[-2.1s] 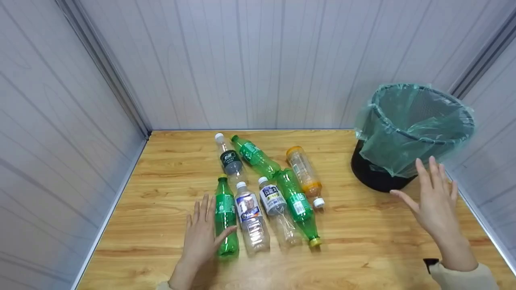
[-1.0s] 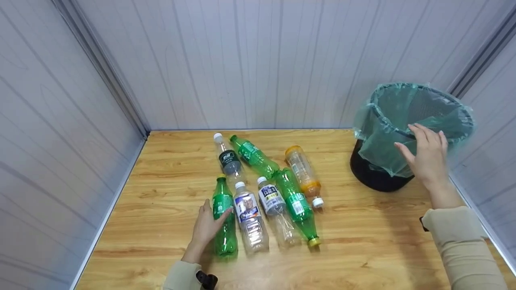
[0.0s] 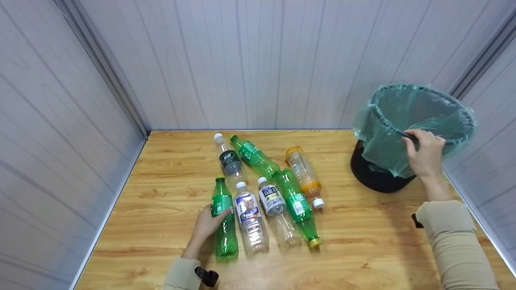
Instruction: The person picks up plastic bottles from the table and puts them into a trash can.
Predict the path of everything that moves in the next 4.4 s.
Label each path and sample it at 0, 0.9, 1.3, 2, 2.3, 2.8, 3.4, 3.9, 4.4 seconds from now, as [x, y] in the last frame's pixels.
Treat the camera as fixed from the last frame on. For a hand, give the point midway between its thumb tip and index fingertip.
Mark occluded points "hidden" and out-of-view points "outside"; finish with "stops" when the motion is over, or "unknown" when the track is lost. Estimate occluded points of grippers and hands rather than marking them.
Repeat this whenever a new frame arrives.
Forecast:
black trash can with green liner: [406, 137] [403, 142] [398, 145] [386, 154] [381, 157] [377, 162] stops
green bottle with yellow cap: [224, 218] [210, 214] [209, 211] [213, 206] [216, 204] [224, 196] [249, 183] [268, 163] [299, 141]
left hand: [221, 205] [203, 202] [201, 201] [205, 199] [208, 197] [219, 190] [242, 177] [263, 161] [292, 139]
right hand: [401, 133] [398, 138] [393, 144] [381, 158] [376, 164] [371, 170] [376, 172] [420, 145] [441, 133]

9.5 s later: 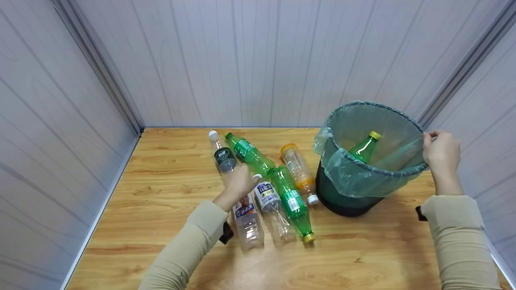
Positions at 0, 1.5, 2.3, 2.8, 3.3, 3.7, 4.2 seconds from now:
clear bottle with portrait label: [247, 219] [248, 216] [244, 208] [248, 198] [262, 176] [280, 162] [304, 144]
left hand: [252, 177] [246, 189] [242, 189] [244, 178] [253, 156] [270, 143] [292, 123]

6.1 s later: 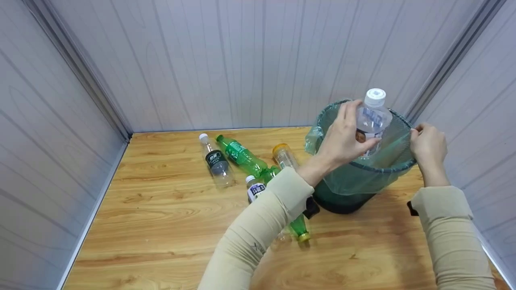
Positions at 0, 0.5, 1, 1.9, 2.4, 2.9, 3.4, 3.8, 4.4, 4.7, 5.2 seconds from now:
clear bottle with portrait label: [372, 126] [375, 158] stops
clear bottle with blue, white and yellow label: [256, 191] [256, 191] [256, 191] [256, 191] [256, 191] [256, 191] [268, 208] [267, 208] [266, 209] [262, 203] [258, 190]
left hand: [368, 119] [371, 126] [357, 127] [296, 149] [269, 166] [255, 181] [257, 186] [261, 191] [260, 192] [256, 186] [249, 170]

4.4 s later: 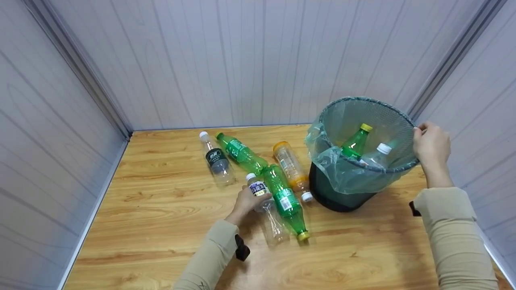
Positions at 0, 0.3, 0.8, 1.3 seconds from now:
clear bottle with blue, white and yellow label: [266, 209] [262, 202] [258, 191] [265, 161]
left hand: [261, 191] [256, 185] [249, 169] [258, 146]

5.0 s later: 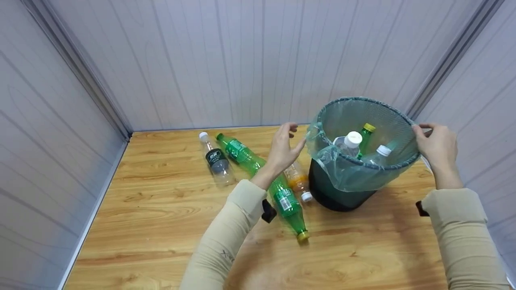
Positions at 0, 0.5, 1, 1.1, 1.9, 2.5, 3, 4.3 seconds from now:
green bottle with yellow cap: [285, 201] [285, 201] [285, 201] [285, 201] [285, 200] [285, 201] [289, 201] [299, 133]
left hand: [300, 131] [283, 170] [277, 184] [279, 185] [292, 209] [294, 213] [299, 210] [301, 131]

